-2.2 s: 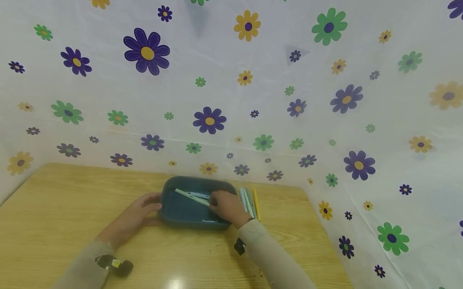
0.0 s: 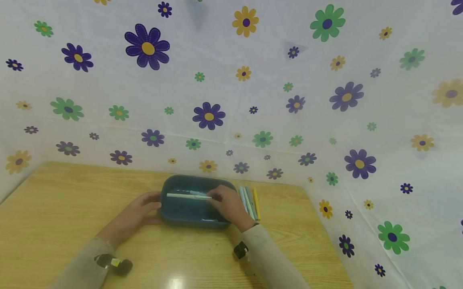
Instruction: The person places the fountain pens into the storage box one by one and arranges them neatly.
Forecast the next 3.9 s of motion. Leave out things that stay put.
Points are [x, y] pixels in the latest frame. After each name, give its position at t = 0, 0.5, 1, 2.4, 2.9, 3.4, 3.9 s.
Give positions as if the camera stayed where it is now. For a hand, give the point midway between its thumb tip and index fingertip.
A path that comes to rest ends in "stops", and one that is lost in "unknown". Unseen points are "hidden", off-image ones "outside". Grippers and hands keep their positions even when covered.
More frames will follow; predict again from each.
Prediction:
pale green fountain pen: [189, 197] [189, 195] [189, 192] [193, 188] [198, 188] [206, 184] [219, 185]
right hand: [210, 196] [210, 194] [209, 192] [213, 187] [218, 188] [227, 187] [237, 186]

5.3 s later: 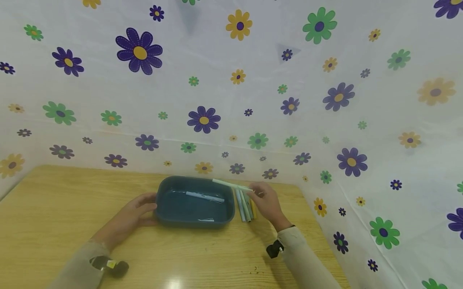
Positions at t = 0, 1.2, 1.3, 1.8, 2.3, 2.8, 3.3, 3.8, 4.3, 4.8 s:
pale green fountain pen: [233, 185] [241, 185] [241, 185] [243, 186] [247, 188] [251, 189] [254, 188] [261, 191] [262, 195] [255, 200]
right hand: [249, 189] [256, 190] [256, 191] [257, 192] [260, 193] [263, 194] [265, 195] [268, 198] [270, 202] [261, 212]

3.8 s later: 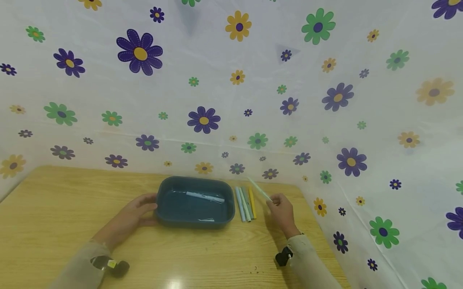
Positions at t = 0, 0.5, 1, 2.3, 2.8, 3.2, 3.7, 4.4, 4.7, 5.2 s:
pale green fountain pen: [261, 191] [262, 195] [255, 200] stops
right hand: [268, 198] [270, 202] [261, 212] unknown

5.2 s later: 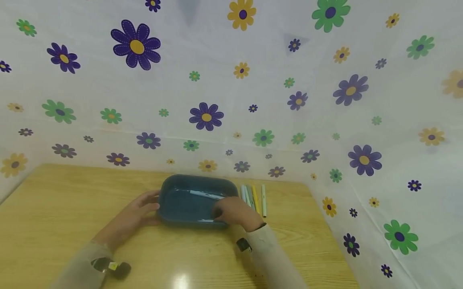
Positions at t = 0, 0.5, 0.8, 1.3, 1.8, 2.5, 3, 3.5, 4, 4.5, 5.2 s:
light blue fountain pen: [205, 221] [193, 212] [191, 210] [192, 208] [192, 206] [192, 202] [193, 200] [194, 199] [196, 196] [201, 197] [207, 193]
right hand: [216, 217] [213, 208] [213, 207] [213, 205] [213, 205] [213, 202] [213, 201] [214, 199] [216, 198] [220, 197] [226, 195]

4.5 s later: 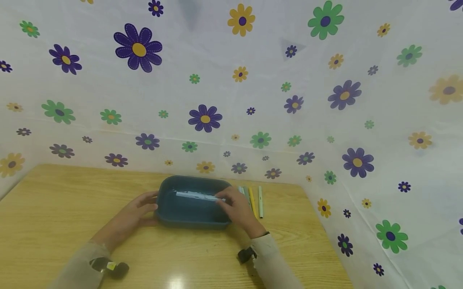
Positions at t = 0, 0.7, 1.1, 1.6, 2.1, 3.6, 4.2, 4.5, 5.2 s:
light blue fountain pen: [200, 197] [206, 193] [210, 193] [217, 193] [225, 193] [254, 190] [269, 193] [272, 196] [262, 200]
right hand: [218, 197] [224, 196] [228, 195] [234, 195] [243, 196] [267, 195] [276, 199] [280, 203] [269, 209]

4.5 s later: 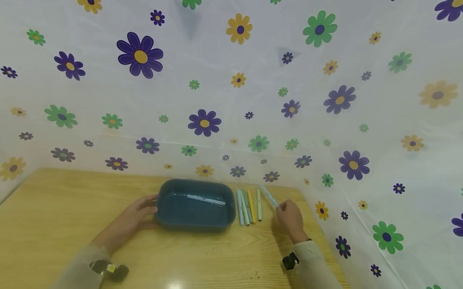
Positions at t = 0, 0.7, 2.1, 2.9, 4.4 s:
light blue fountain pen: [271, 198] [261, 203] stops
right hand: [278, 206] [268, 211] [266, 213] [270, 208] [263, 196]

